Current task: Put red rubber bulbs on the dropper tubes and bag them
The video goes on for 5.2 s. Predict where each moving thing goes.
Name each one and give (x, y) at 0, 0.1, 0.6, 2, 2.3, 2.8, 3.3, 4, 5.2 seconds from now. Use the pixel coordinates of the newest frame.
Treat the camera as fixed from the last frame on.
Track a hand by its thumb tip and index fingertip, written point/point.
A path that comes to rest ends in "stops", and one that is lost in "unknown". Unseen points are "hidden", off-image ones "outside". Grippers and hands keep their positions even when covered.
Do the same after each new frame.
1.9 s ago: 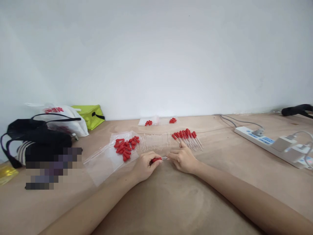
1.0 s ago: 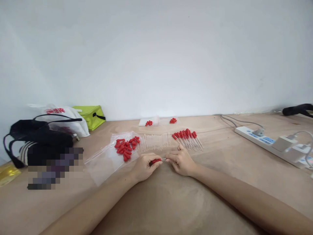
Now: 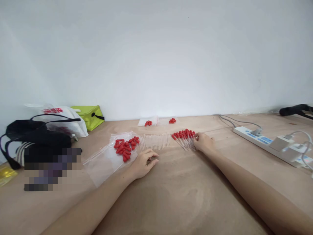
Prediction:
red rubber bulb: hidden hidden hidden (154, 156) (156, 155) (157, 159) (157, 163) (158, 156) hidden
clear glass dropper tube: hidden hidden (167, 140) (169, 153) (167, 153) (166, 158) (166, 162) (166, 157) hidden
left hand: (157, 160)/(160, 158) (157, 160)/(160, 159) (148, 151)/(148, 150) (155, 157)/(158, 157) (157, 156)/(159, 156) (159, 160)/(162, 161) (162, 164)/(163, 166) (158, 157)/(160, 153) (148, 154)/(149, 154)
right hand: (195, 139)/(194, 137) (194, 138)/(192, 136) (170, 136)/(171, 136) (174, 155)/(170, 155) (171, 156)/(168, 156) (170, 159)/(167, 161) (170, 162)/(168, 165) (170, 157)/(169, 159) (168, 139)/(169, 138)

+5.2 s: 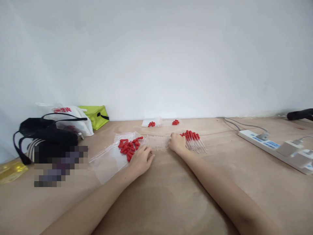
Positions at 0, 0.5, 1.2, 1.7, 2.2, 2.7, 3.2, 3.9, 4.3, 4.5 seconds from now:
red rubber bulb: hidden hidden (140, 142) (158, 156) (162, 153) (162, 159) (162, 163) (160, 161) (190, 136) (190, 135)
clear glass dropper tube: hidden (170, 141) (171, 136) (180, 149) (170, 155) (170, 159) (171, 163) (168, 161) (193, 142) hidden
left hand: (152, 154)/(152, 155) (135, 157)/(134, 153) (144, 144)/(142, 145) (161, 157)/(160, 155) (162, 154)/(164, 156) (164, 159)/(166, 162) (167, 165)/(168, 167) (164, 162)/(167, 159) (161, 163)/(163, 158) (161, 163)/(163, 161)
right hand: (172, 139)/(172, 139) (172, 142)/(173, 141) (174, 139)/(173, 138) (184, 153)/(180, 153) (175, 157)/(173, 159) (175, 160)/(172, 162) (177, 163)/(173, 165) (172, 162)/(171, 164) (187, 138)/(186, 139) (187, 137)/(188, 138)

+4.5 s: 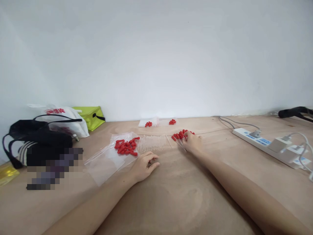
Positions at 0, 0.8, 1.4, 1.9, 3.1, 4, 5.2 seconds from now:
red rubber bulb: hidden hidden (152, 152) (157, 155) (157, 166) (192, 134) hidden
clear glass dropper tube: hidden (166, 139) (173, 147) (165, 156) (166, 165) (195, 141) hidden
left hand: (158, 163)/(160, 161) (138, 155)/(141, 152) (152, 152)/(154, 153) (158, 156)/(158, 154) (163, 167)/(163, 168) (142, 150)/(141, 147) (132, 147)/(132, 148)
right hand: (183, 137)/(185, 137) (169, 140)/(169, 140) (177, 151)/(171, 147) (171, 158)/(168, 159) (170, 164)/(167, 167) (191, 136)/(189, 136) (165, 141)/(165, 139)

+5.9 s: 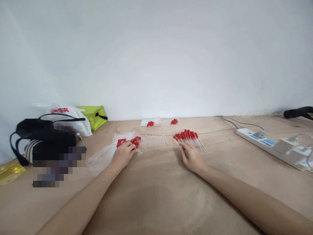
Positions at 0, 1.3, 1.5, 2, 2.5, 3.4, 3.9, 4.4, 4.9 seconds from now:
red rubber bulb: (134, 148) (159, 160) (160, 162) (158, 163) (157, 159) (196, 137) hidden hidden hidden
clear glass dropper tube: (179, 144) (167, 159) (168, 161) (166, 162) (165, 159) (199, 143) hidden hidden hidden
red rubber bulb: hidden hidden hidden hidden hidden hidden hidden (133, 143) (150, 148)
left hand: (136, 149)/(136, 151) (162, 162)/(165, 163) (163, 164)/(165, 166) (163, 164)/(163, 166) (160, 160)/(163, 159) (154, 159)/(156, 158) (146, 150)/(146, 150) (138, 142)/(134, 146) (146, 150)/(146, 151)
right hand: (181, 149)/(177, 145) (172, 159)/(168, 162) (172, 160)/(170, 162) (171, 162)/(169, 166) (169, 161)/(169, 163) (195, 139)/(194, 137) (169, 142)/(169, 140) (168, 140)/(168, 140) (174, 145)/(170, 140)

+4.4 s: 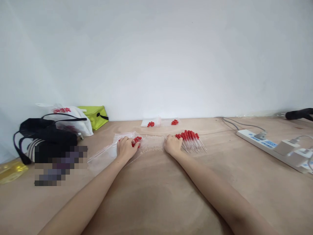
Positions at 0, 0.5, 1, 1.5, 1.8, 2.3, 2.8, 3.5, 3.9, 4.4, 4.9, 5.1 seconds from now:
red rubber bulb: (134, 143) (150, 149) (157, 160) (158, 155) (158, 157) (159, 158) (158, 160) (155, 159) (156, 162) (157, 160) (181, 130) (182, 133)
clear glass dropper tube: (165, 140) (169, 139) (176, 148) (167, 156) (167, 156) (166, 158) (166, 159) (166, 159) (167, 161) (166, 159) (185, 137) (185, 139)
left hand: (139, 142)/(135, 146) (146, 150)/(146, 151) (158, 161)/(158, 161) (158, 157)/(161, 159) (159, 158)/(162, 160) (161, 159)/(162, 162) (162, 162)/(164, 165) (160, 161)/(160, 163) (162, 163)/(161, 166) (161, 161)/(163, 163) (155, 159)/(157, 154) (155, 159)/(157, 157)
right hand: (168, 140)/(169, 140) (174, 145)/(171, 140) (181, 150)/(180, 152) (174, 157)/(170, 158) (174, 158)/(170, 159) (172, 160)/(168, 160) (174, 159)/(169, 161) (174, 160)/(171, 162) (173, 161)/(172, 165) (171, 161)/(171, 164) (185, 137)/(184, 137) (185, 139)/(185, 138)

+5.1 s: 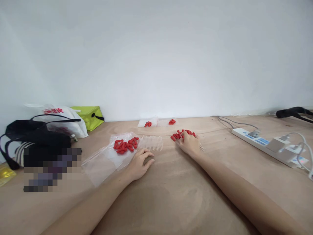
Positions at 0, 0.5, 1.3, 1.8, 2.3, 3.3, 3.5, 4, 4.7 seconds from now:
red rubber bulb: hidden hidden hidden hidden (138, 137) (157, 157) (157, 157) (157, 160) (156, 160)
clear glass dropper tube: hidden hidden hidden (161, 142) (167, 138) (166, 155) (165, 156) (165, 160) (167, 159)
left hand: (153, 160)/(155, 158) (153, 160)/(155, 158) (153, 160)/(155, 158) (137, 139)/(138, 139) (140, 137)/(140, 136) (158, 158)/(160, 160) (158, 159)/(160, 161) (158, 161)/(161, 163) (159, 162)/(161, 163)
right hand: (183, 138)/(182, 138) (179, 140)/(181, 143) (168, 142)/(169, 143) (162, 143)/(163, 142) (170, 144)/(166, 141) (171, 158)/(168, 159) (170, 159)/(167, 160) (170, 161)/(166, 164) (172, 160)/(169, 160)

